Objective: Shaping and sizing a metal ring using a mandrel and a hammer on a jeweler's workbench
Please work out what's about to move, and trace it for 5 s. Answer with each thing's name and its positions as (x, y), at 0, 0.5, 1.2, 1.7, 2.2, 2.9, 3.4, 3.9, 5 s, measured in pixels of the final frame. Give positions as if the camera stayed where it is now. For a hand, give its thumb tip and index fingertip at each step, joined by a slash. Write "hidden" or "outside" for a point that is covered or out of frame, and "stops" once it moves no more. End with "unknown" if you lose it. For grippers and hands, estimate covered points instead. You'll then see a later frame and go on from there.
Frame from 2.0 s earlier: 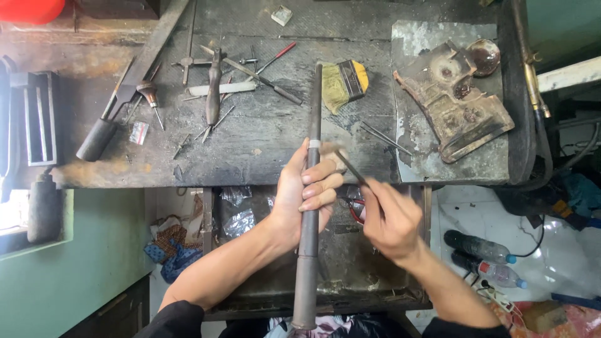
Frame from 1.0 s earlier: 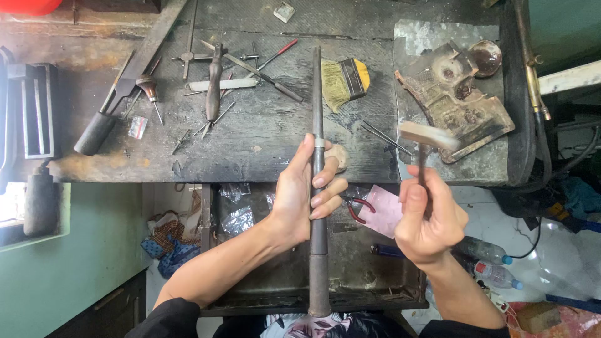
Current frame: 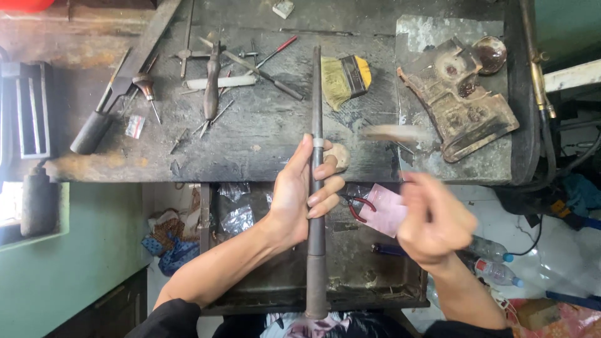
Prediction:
tapered steel ring mandrel: (316, 182) (315, 186) (317, 189) (315, 190) (314, 189) (311, 190) (309, 192) (314, 186) (326, 181)
small jeweler's hammer: (404, 165) (373, 165) (368, 168) (390, 169) (395, 169) (403, 172) (400, 173) (396, 194) (373, 220)
wide silver ring: (318, 143) (316, 142) (318, 145) (317, 146) (318, 144) (319, 143) (320, 143) (318, 143) (277, 114)
left hand: (308, 134)/(327, 145) (306, 138)/(323, 162) (309, 137)/(331, 148) (309, 138)/(330, 149) (312, 142)/(329, 155) (316, 145)/(334, 141) (318, 145)/(322, 146) (312, 142)/(336, 146) (285, 121)/(289, 110)
right hand: (409, 183)/(397, 180) (394, 183)/(384, 185) (395, 183)/(385, 189) (396, 185)/(386, 185) (395, 185)/(384, 182) (390, 186)/(384, 183) (391, 187)/(380, 182) (367, 220)/(367, 222) (356, 235)/(372, 240)

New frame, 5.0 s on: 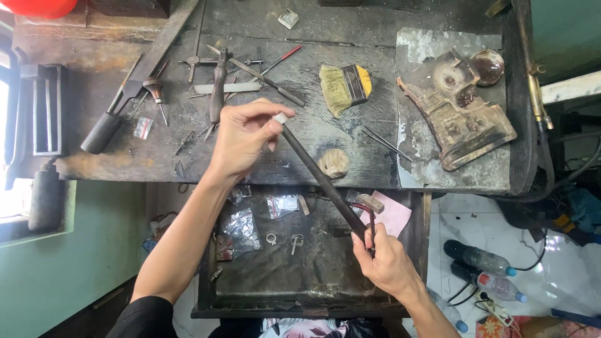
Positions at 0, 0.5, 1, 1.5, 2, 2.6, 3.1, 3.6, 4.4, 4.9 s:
tapered steel ring mandrel: (327, 186) (322, 175) (313, 189) (310, 188) (312, 181) (309, 177) (310, 183) stops
small jeweler's hammer: (372, 225) (362, 211) (378, 172) (401, 178) (385, 176) (434, 186) (419, 186) (409, 177) (409, 180) (422, 185)
wide silver ring: (280, 118) (323, 151) (320, 148) (316, 148) (318, 149) (313, 145) (314, 146) stops
left hand: (287, 125)/(292, 114) (313, 145)/(339, 149) (304, 135)/(334, 151) (307, 136)/(326, 156) (308, 135)/(328, 154) (304, 134)/(324, 151) (305, 136)/(327, 152) (308, 138)/(332, 152) stops
right hand: (355, 240)/(371, 245) (326, 247)/(345, 247) (387, 187)/(372, 179) (394, 182)/(392, 178) (395, 188)/(381, 180) (409, 191)/(394, 194) (401, 192)/(389, 194) (400, 188)/(388, 195) (399, 191)/(391, 194) (402, 192)/(391, 199)

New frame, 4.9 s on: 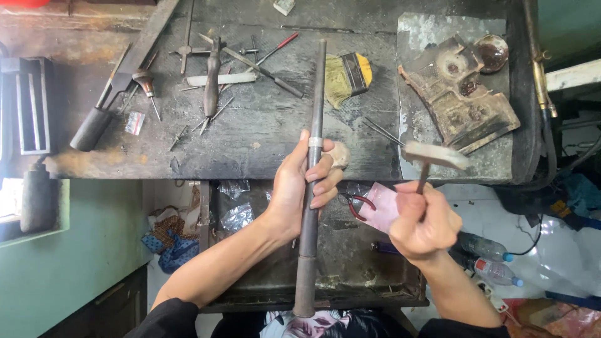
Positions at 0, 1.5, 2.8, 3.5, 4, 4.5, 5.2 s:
small jeweler's hammer: (424, 178) (408, 176) (362, 166) (393, 171) (424, 173) (438, 178) (404, 168)
right hand: (403, 186)/(392, 193) (396, 187)/(386, 192) (382, 185)/(370, 174) (382, 191)/(368, 185) (402, 188)/(389, 185) (403, 188)/(385, 196) (404, 187)/(390, 188)

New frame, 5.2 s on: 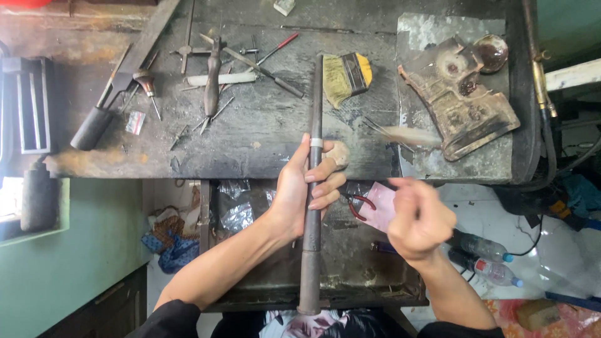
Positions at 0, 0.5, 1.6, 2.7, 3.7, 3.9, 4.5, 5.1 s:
small jeweler's hammer: (408, 166) (380, 168) (359, 211) (382, 169) (441, 183) (434, 176) (358, 169) (362, 172)
right hand: (407, 185)/(393, 186) (395, 188)/(384, 195) (333, 246)/(348, 237) (393, 193)/(383, 193) (405, 192)/(391, 197) (399, 196)/(389, 196) (371, 190)/(366, 191) (382, 187)/(374, 190)

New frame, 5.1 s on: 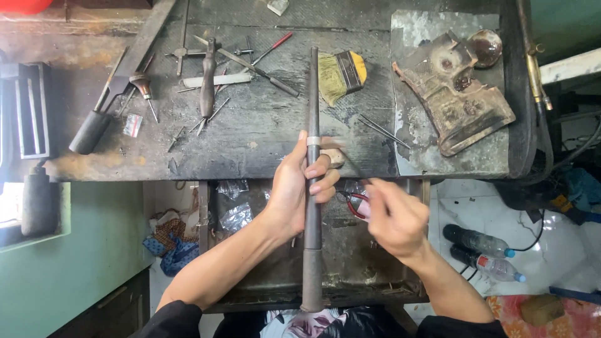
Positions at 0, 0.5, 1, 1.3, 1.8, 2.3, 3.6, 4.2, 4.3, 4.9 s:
small jeweler's hammer: (358, 171) (354, 168) (352, 168) (363, 169) (378, 169) (379, 168) (360, 171) (366, 169) (430, 175) (365, 172)
left hand: (305, 131)/(328, 148) (306, 133)/(338, 141) (309, 136)/(339, 140) (305, 130)/(328, 148) (306, 130)/(334, 142) (307, 131)/(333, 142) (312, 129)/(322, 151) (311, 130)/(323, 148) (311, 131)/(326, 147) (311, 132)/(328, 151)
right hand: (378, 186)/(370, 189) (376, 186)/(367, 188) (373, 186)/(365, 190) (381, 188)/(372, 189) (389, 186)/(379, 189) (387, 184)/(377, 187) (379, 188)/(369, 182) (386, 184)/(377, 187) (403, 186)/(389, 187) (392, 183)/(381, 191)

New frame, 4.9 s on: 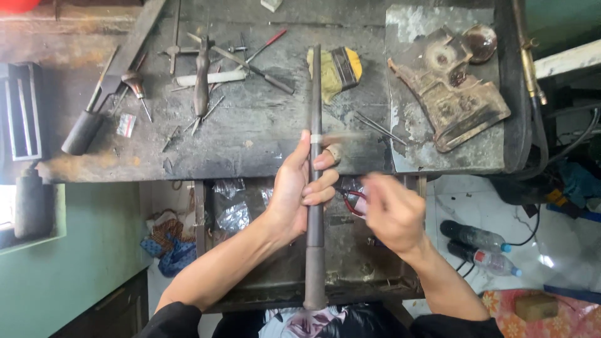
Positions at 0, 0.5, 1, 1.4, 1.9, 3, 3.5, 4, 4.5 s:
tapered steel ring mandrel: (316, 177) (315, 178) (313, 179) (311, 180) (307, 183) (319, 197) (329, 172) (336, 173) (338, 174)
small jeweler's hammer: (361, 166) (368, 165) (370, 166) (391, 166) (367, 177) (365, 242) (367, 216) (413, 166) (426, 168)
wide silver ring: (316, 139) (316, 139) (315, 137) (314, 138) (312, 139) (276, 130) (329, 168) (342, 137) (344, 136)
left hand: (306, 127)/(323, 146) (306, 130)/(325, 145) (306, 130)/(327, 142) (309, 135)/(330, 139) (310, 140)/(329, 138) (280, 135)/(289, 123) (332, 170)/(350, 182) (330, 122)/(352, 138) (333, 122)/(356, 140)
right hand: (388, 177)/(377, 185) (391, 180)/(378, 182) (389, 178)/(379, 183) (391, 183)/(381, 186) (367, 194)/(358, 196) (353, 261)/(369, 268) (340, 249)/(353, 255) (410, 189)/(401, 176) (411, 186)/(401, 177)

